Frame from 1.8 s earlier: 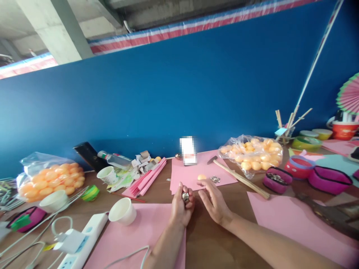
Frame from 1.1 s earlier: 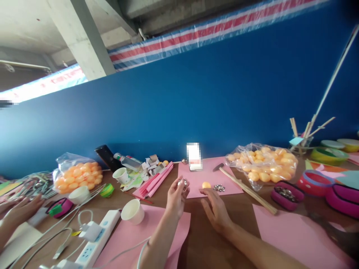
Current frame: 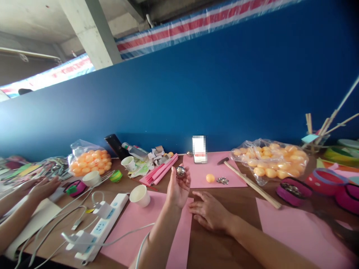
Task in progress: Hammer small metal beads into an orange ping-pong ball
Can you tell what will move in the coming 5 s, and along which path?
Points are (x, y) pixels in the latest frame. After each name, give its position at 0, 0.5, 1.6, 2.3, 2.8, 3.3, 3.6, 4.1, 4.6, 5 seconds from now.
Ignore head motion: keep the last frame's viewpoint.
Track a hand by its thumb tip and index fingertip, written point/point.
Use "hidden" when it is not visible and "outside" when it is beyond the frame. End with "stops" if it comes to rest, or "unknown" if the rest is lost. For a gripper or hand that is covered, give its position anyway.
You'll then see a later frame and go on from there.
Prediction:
silver metal-studded ball: (181, 173) hidden hidden hidden (182, 157) stops
silver metal-studded ball: (189, 154) (189, 154) hidden hidden (197, 182) (202, 185) (203, 184) (204, 185) stops
right hand: (197, 217)/(189, 211) (196, 217)/(191, 213) (195, 216)/(193, 213) (197, 212)/(192, 209) (208, 192)/(204, 182) (208, 190)/(204, 178) (208, 189)/(204, 179) (208, 191)/(203, 178) (210, 187)/(207, 177) (209, 188)/(207, 176)

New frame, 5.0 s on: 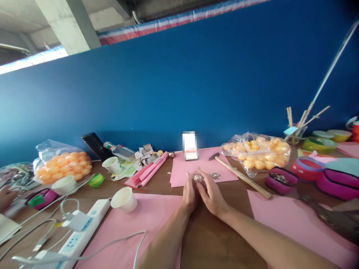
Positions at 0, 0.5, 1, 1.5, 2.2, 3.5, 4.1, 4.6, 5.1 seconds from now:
left hand: (190, 175)/(200, 169) (195, 175)/(203, 172) (194, 176)/(198, 169) (197, 176)/(204, 174) (195, 175)/(205, 176) (200, 177)/(200, 171) (195, 174)/(202, 173) (197, 175)/(201, 173) (198, 176)/(199, 171)

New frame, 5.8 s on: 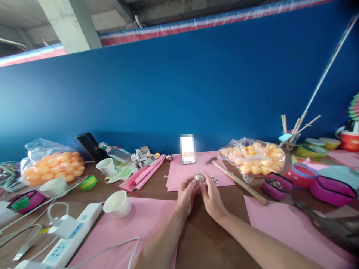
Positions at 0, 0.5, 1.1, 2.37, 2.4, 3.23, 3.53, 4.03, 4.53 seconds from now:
silver metal-studded ball: (199, 179) (198, 179) (198, 179) (197, 180) (197, 180) (196, 182) (195, 183) (189, 189) (191, 189)
left hand: (196, 180)/(197, 176) (193, 179)/(195, 177) (196, 179)/(202, 177) (193, 178)/(201, 179) (193, 178)/(201, 179) (191, 179)/(201, 178) (192, 179)/(199, 180) (185, 175)/(189, 183) (189, 178)/(192, 184)
right hand: (202, 184)/(203, 170) (200, 185)/(202, 171) (201, 186)/(200, 172) (202, 184)/(199, 172) (202, 184)/(199, 173) (199, 188)/(195, 176) (196, 189)/(197, 174) (199, 187)/(197, 176) (199, 187)/(197, 177)

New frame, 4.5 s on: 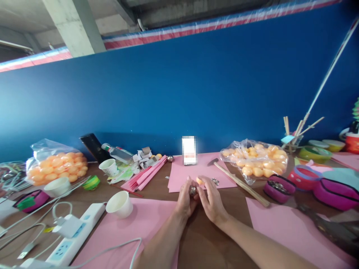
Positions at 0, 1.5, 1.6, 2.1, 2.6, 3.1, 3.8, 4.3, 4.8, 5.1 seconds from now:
silver metal-studded ball: (193, 191) (194, 185) (195, 183) (199, 180) stops
left hand: (191, 179)/(194, 185) (191, 179)/(195, 177) (192, 179)/(196, 176) (195, 180)/(198, 174) (197, 181)/(200, 177) (195, 180)/(199, 174) (197, 181)/(200, 179) (194, 180)/(203, 180) stops

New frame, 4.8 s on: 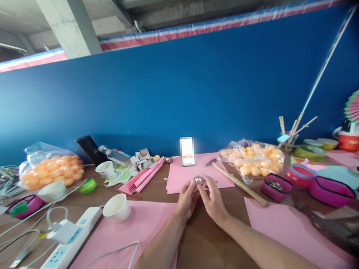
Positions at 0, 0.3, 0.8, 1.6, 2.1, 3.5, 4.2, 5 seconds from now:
silver metal-studded ball: (198, 181) (198, 181) (197, 182) (197, 184) (195, 186) (195, 188) (190, 187) (172, 159)
left hand: (194, 181)/(199, 180) (193, 181)/(201, 181) (194, 181)/(202, 182) (191, 181)/(203, 186) (190, 180)/(203, 180) (190, 181)/(202, 181) (190, 177)/(192, 183) (178, 160)/(174, 156)
right hand: (201, 186)/(200, 175) (201, 186)/(200, 175) (200, 188)/(200, 174) (198, 189)/(198, 176) (198, 188)/(195, 179) (197, 192)/(193, 179) (200, 189)/(198, 178) (189, 215)/(177, 202)

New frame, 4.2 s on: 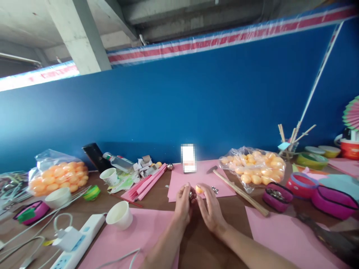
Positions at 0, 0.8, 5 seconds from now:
silver metal-studded ball: (191, 195) (174, 166) (175, 163)
left hand: (190, 185)/(193, 191) (179, 167)/(175, 163) (175, 166)/(175, 160)
right hand: (201, 197)/(198, 186) (190, 224)/(178, 210) unknown

